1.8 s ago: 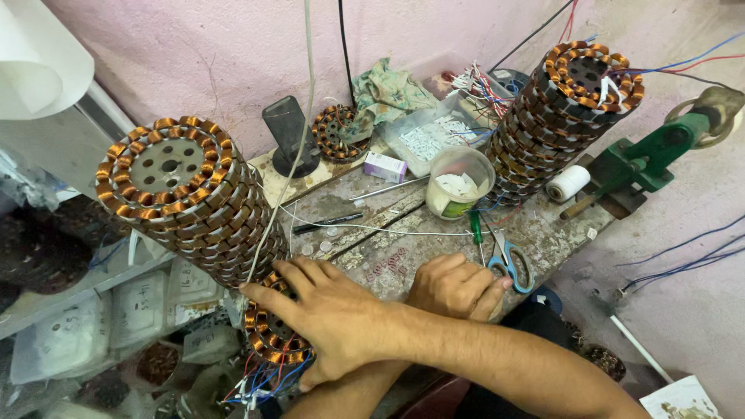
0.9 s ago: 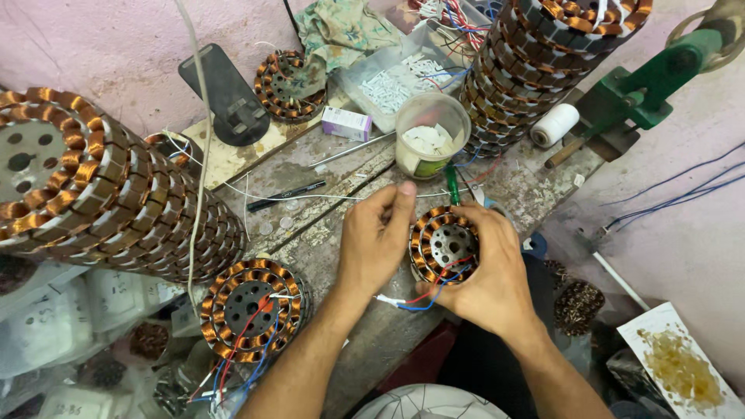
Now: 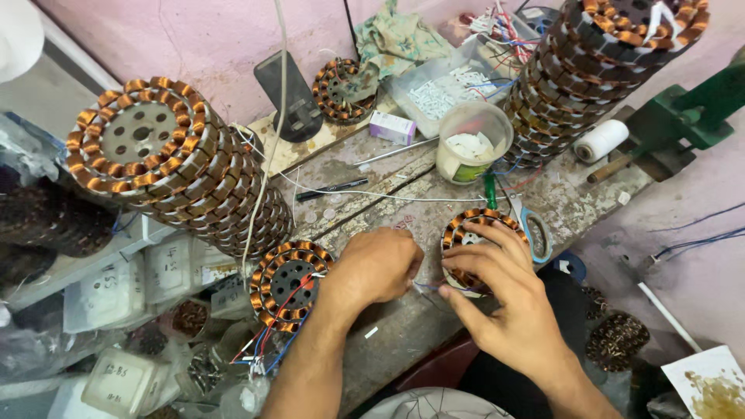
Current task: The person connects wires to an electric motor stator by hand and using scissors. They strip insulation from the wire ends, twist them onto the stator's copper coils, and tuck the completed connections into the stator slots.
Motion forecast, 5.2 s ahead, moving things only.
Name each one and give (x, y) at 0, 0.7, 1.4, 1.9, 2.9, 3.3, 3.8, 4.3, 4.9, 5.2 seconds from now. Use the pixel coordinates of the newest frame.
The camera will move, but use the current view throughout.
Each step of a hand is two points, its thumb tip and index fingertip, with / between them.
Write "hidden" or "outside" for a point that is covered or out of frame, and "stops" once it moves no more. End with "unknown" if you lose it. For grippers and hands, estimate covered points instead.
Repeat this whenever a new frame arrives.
left hand: (402, 273)/(408, 269) (434, 241)/(435, 228) (458, 249)/(443, 197) (454, 244)/(445, 213) (478, 272)/(477, 261) (477, 266)/(491, 248) (484, 265)/(494, 251) (484, 267)/(498, 253) (492, 258)/(495, 249) (490, 259)/(496, 251)
right hand: (444, 290)/(448, 264) (459, 282)/(474, 240) (477, 267)/(483, 255) (476, 271)/(483, 259) (537, 283)/(543, 261) (507, 269)/(510, 252) (502, 268)/(506, 255) stops

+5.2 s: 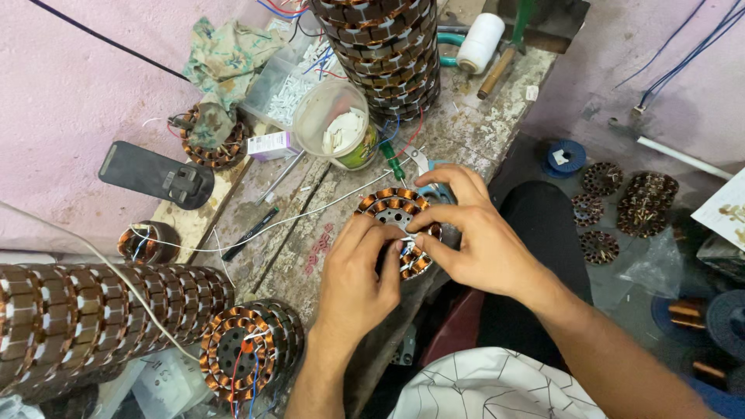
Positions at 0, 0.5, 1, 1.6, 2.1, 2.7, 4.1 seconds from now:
left hand: (398, 246)/(397, 237) (397, 246)/(397, 237) (397, 249)/(402, 237) (398, 247)/(403, 235) (399, 250)/(410, 235) (388, 266)/(384, 257) (399, 254)/(397, 245)
right hand: (423, 246)/(416, 230) (420, 247)/(420, 235) (421, 250)/(416, 238) (423, 244)/(418, 232) (434, 236)/(425, 216) (422, 254)/(414, 246) (419, 255)/(416, 239)

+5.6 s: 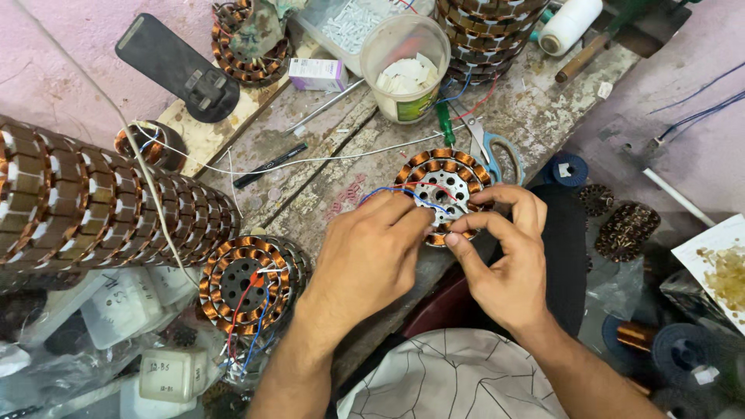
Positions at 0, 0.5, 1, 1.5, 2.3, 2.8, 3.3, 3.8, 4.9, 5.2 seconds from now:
left hand: (418, 237)/(422, 225) (431, 244)/(433, 236) (429, 245)/(440, 232) (439, 239)/(439, 226) (430, 222)/(406, 220) (435, 251)/(410, 234) (452, 235)/(443, 219) (438, 221)/(428, 215) (477, 269)/(477, 256) (484, 263)/(485, 255)
right hand: (449, 239)/(456, 229) (448, 241)/(456, 230) (451, 243)/(455, 229) (463, 244)/(467, 224) (478, 233)/(492, 145) (478, 190)/(457, 173) (457, 235)/(470, 227) (464, 214)/(473, 209) (498, 262)/(485, 252) (502, 261)/(494, 249)

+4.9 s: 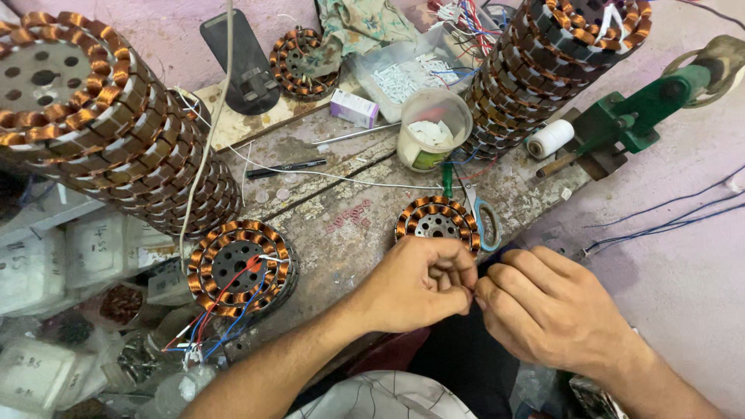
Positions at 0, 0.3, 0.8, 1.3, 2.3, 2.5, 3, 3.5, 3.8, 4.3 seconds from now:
left hand: (467, 302)/(469, 291) (471, 300)/(472, 294) (471, 291)/(471, 283) (467, 287)/(467, 276) (461, 261)/(464, 257) (464, 262)/(465, 254) (476, 279)/(477, 266) (475, 285)/(476, 274) (481, 290)/(484, 276) (490, 305)/(497, 289)
right hand: (490, 297)/(486, 283) (487, 301)/(487, 286) (491, 291)/(488, 277) (484, 293)/(489, 278) (477, 278)/(479, 268) (476, 278)/(479, 267) (491, 280)/(500, 269) (495, 286)/(501, 279) (492, 298)/(488, 293) (509, 304)/(514, 298)

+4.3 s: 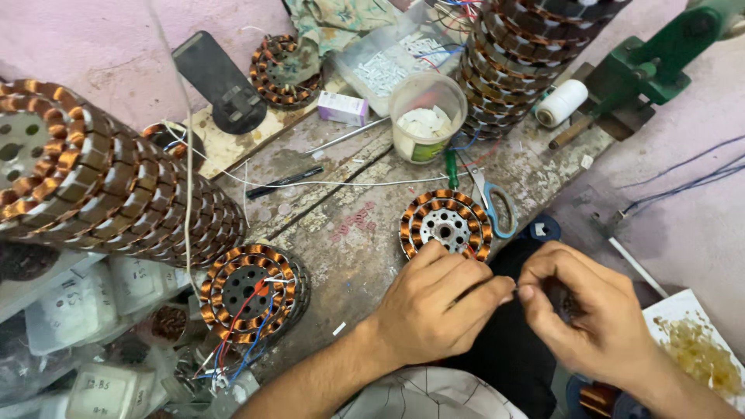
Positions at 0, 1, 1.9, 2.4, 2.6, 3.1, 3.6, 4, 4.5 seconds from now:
copper-wound motor stator with lead wires: (446, 230) (446, 230) (446, 230) (446, 230) (446, 230) (446, 230) (446, 230) (446, 230) (463, 230)
left hand: (502, 301)/(507, 284) (501, 297)/(515, 289) (489, 290)/(491, 283) (456, 255)/(457, 241) (448, 262)/(462, 239) (469, 279)/(476, 251) (460, 280)/(486, 257) (486, 282)/(501, 258) (481, 245)/(474, 224)
right hand: (526, 291)/(531, 286) (390, 199)/(384, 188) (377, 203)/(367, 200) (524, 250)/(526, 240) (507, 279)/(515, 261) (499, 276)/(515, 264) (498, 280)/(515, 273) (509, 291)/(516, 273) (537, 234)/(534, 216)

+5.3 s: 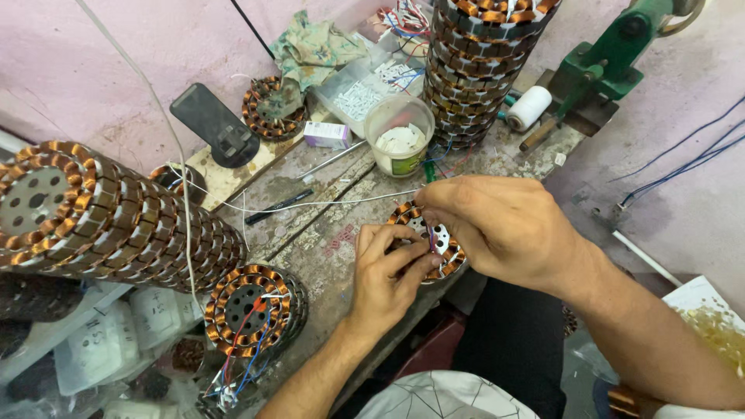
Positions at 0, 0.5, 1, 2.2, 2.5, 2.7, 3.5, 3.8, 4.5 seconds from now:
left hand: (439, 261)/(430, 246) (440, 257)/(425, 243) (430, 249)/(421, 235) (433, 259)/(424, 243) (431, 261)/(425, 244) (424, 254)/(425, 244) stops
right hand: (429, 214)/(425, 197) (437, 184)/(426, 179) (427, 193)/(417, 189) (428, 206)/(424, 201) (470, 251)/(463, 237) (482, 273)/(489, 244) (459, 237)/(460, 226) (455, 240)/(457, 228) (444, 248)/(441, 235)

